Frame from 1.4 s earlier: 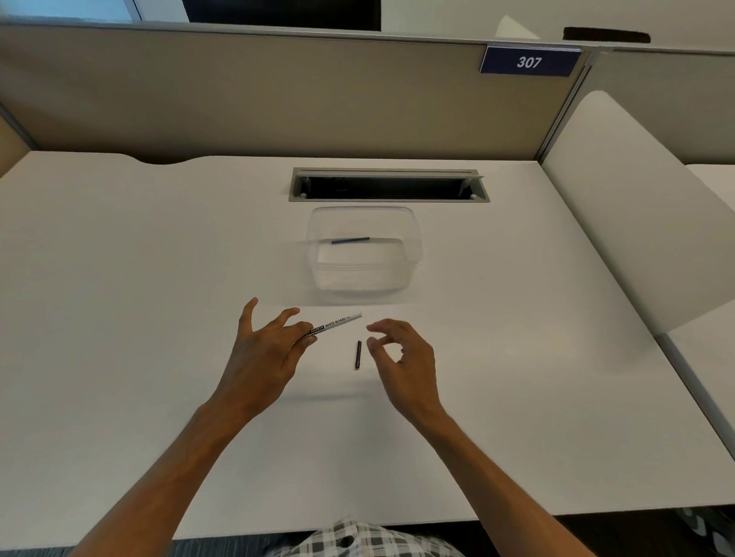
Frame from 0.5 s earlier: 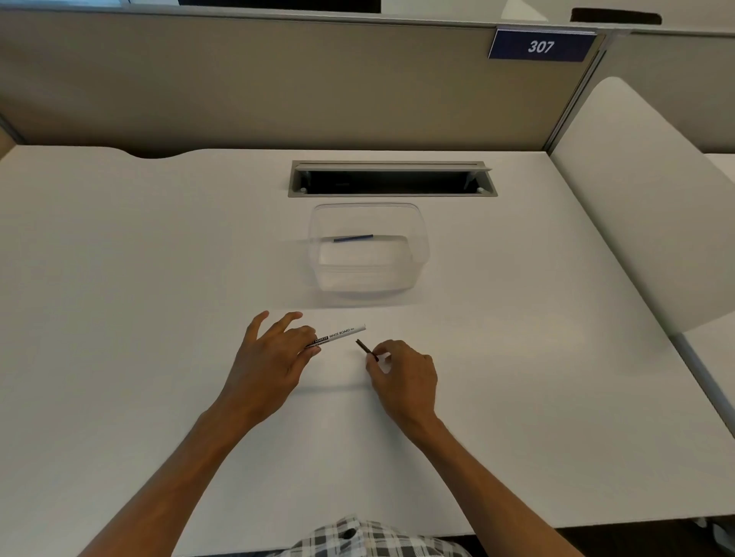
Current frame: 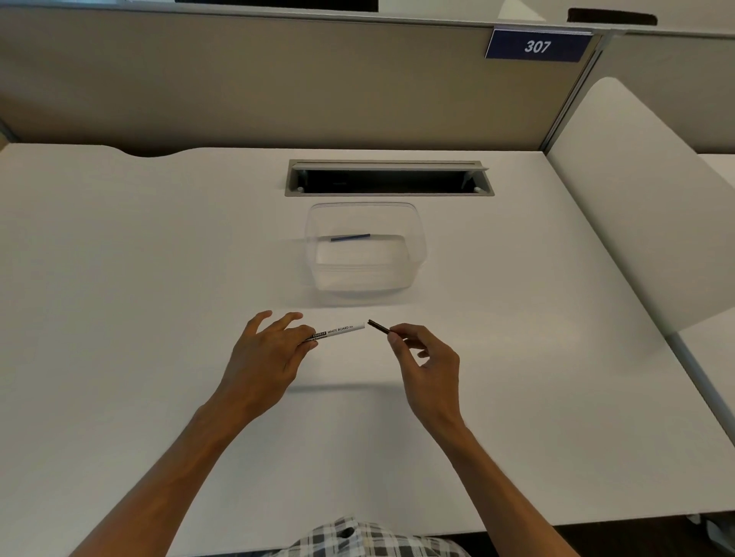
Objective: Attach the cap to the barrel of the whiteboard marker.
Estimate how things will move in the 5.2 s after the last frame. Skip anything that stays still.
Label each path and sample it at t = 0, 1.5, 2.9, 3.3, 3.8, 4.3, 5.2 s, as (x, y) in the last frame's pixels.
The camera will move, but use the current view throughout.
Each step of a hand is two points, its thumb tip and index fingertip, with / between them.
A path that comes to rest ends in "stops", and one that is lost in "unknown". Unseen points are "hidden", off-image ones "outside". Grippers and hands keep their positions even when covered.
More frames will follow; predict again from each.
white whiteboard marker barrel: (320, 334) (330, 334) stops
left hand: (308, 343)/(310, 340) (318, 340)/(317, 337) (325, 338)/(327, 335) (322, 341)/(326, 341) (327, 337)/(330, 332) (329, 335)/(330, 332) (322, 335)/(326, 330)
right hand: (394, 336)/(390, 334) (392, 329)/(386, 323) (396, 317)/(390, 338) (393, 322)/(390, 338) (395, 315)/(390, 341) (394, 309)/(385, 343) (394, 316)/(388, 350)

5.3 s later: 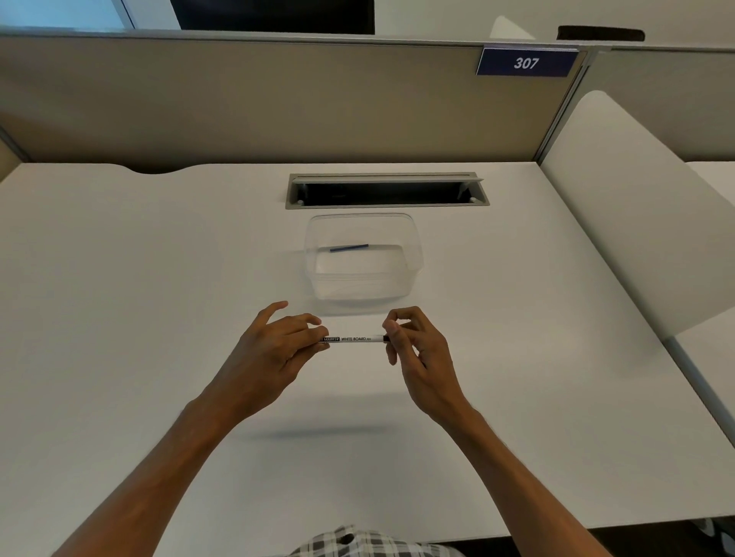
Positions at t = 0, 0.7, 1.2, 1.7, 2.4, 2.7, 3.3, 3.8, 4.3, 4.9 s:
left hand: (321, 342)/(325, 337) (318, 340)/(323, 334) (324, 342)/(328, 336) (320, 341)/(325, 334) (319, 345)/(325, 339) (319, 343)/(326, 337) (320, 347)/(326, 342) (322, 347)/(329, 341) (327, 351)/(331, 352) (329, 341)/(331, 336)
right hand: (389, 321)/(385, 356) (389, 328)/(382, 339) (395, 319)/(387, 349) (395, 328)/(388, 338) (393, 326)/(383, 347) (391, 332)/(383, 338) (393, 327)/(378, 353) (401, 320)/(392, 341) (400, 315)/(402, 347) (395, 312)/(396, 345)

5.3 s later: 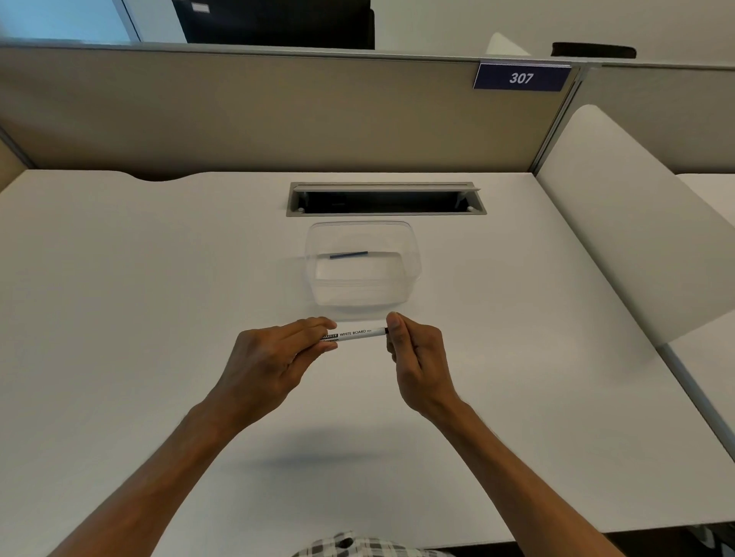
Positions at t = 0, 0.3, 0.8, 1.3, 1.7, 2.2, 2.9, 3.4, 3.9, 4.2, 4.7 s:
left hand: (329, 345)/(334, 335) (328, 345)/(330, 336) (329, 344)/(321, 338) (332, 341)/(323, 336) (329, 343)/(322, 344) (325, 346)/(328, 343) (333, 328)/(320, 331) (327, 336)/(314, 338) (320, 340)/(308, 344) (324, 327)/(307, 329) (326, 332)/(308, 331)
right hand: (395, 314)/(394, 351) (392, 316)/(393, 354) (390, 314)/(396, 355) (385, 315)/(395, 362) (388, 316)/(391, 350) (386, 328)/(383, 342) (390, 319)/(401, 352) (391, 320)/(389, 331) (380, 320)/(390, 349) (379, 309)/(389, 350) (379, 319)/(390, 350)

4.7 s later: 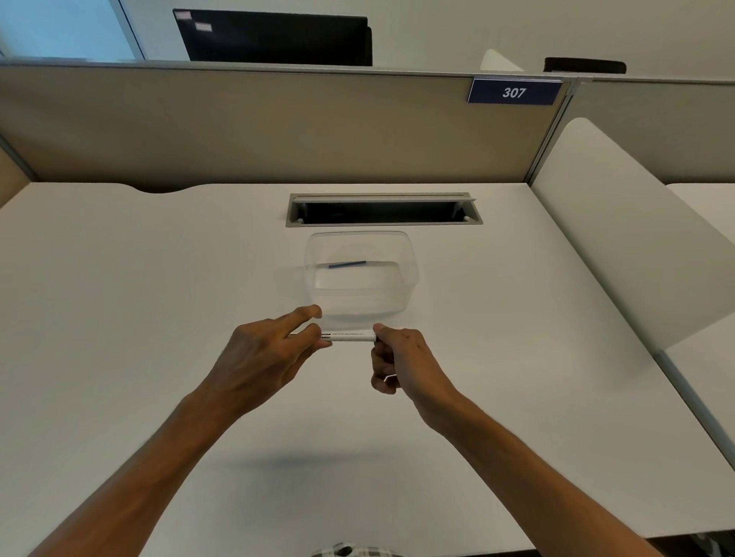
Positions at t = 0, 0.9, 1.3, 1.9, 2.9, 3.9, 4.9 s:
white whiteboard marker barrel: (331, 336) (328, 335) (330, 335) (342, 336) (396, 337) hidden hidden
left hand: (324, 340)/(307, 339) (323, 339)/(308, 339) (324, 339)/(307, 339) (335, 345)/(326, 346) (318, 375)/(303, 354) (307, 387)/(293, 353) (306, 388)/(292, 352)
right hand: (376, 327)/(387, 357) (379, 322)/(387, 355) (376, 317)/(385, 354) (373, 312)/(364, 312) (404, 296)/(385, 287) (386, 320)/(391, 346) (386, 327)/(389, 350)

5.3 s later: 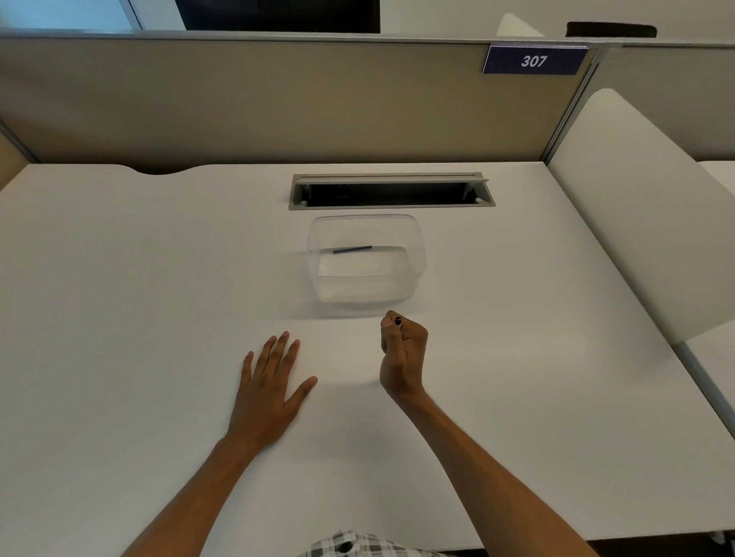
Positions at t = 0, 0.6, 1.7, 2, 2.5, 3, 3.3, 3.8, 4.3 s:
white whiteboard marker barrel: (397, 326) (406, 335) (401, 351) (394, 364) (381, 373) (373, 376) (366, 376) (367, 378) (366, 389)
black marker end cap: (399, 322) (411, 323) (446, 376) hidden hidden hidden (364, 423) (367, 426) (368, 436)
right hand: (387, 320)/(395, 348) (404, 321)/(387, 327) (408, 361)/(412, 357) (398, 371)/(402, 372) (386, 386)/(392, 389) (367, 385)/(380, 393) (361, 382)/(372, 392) (362, 383)/(374, 395) (365, 368)/(383, 373)

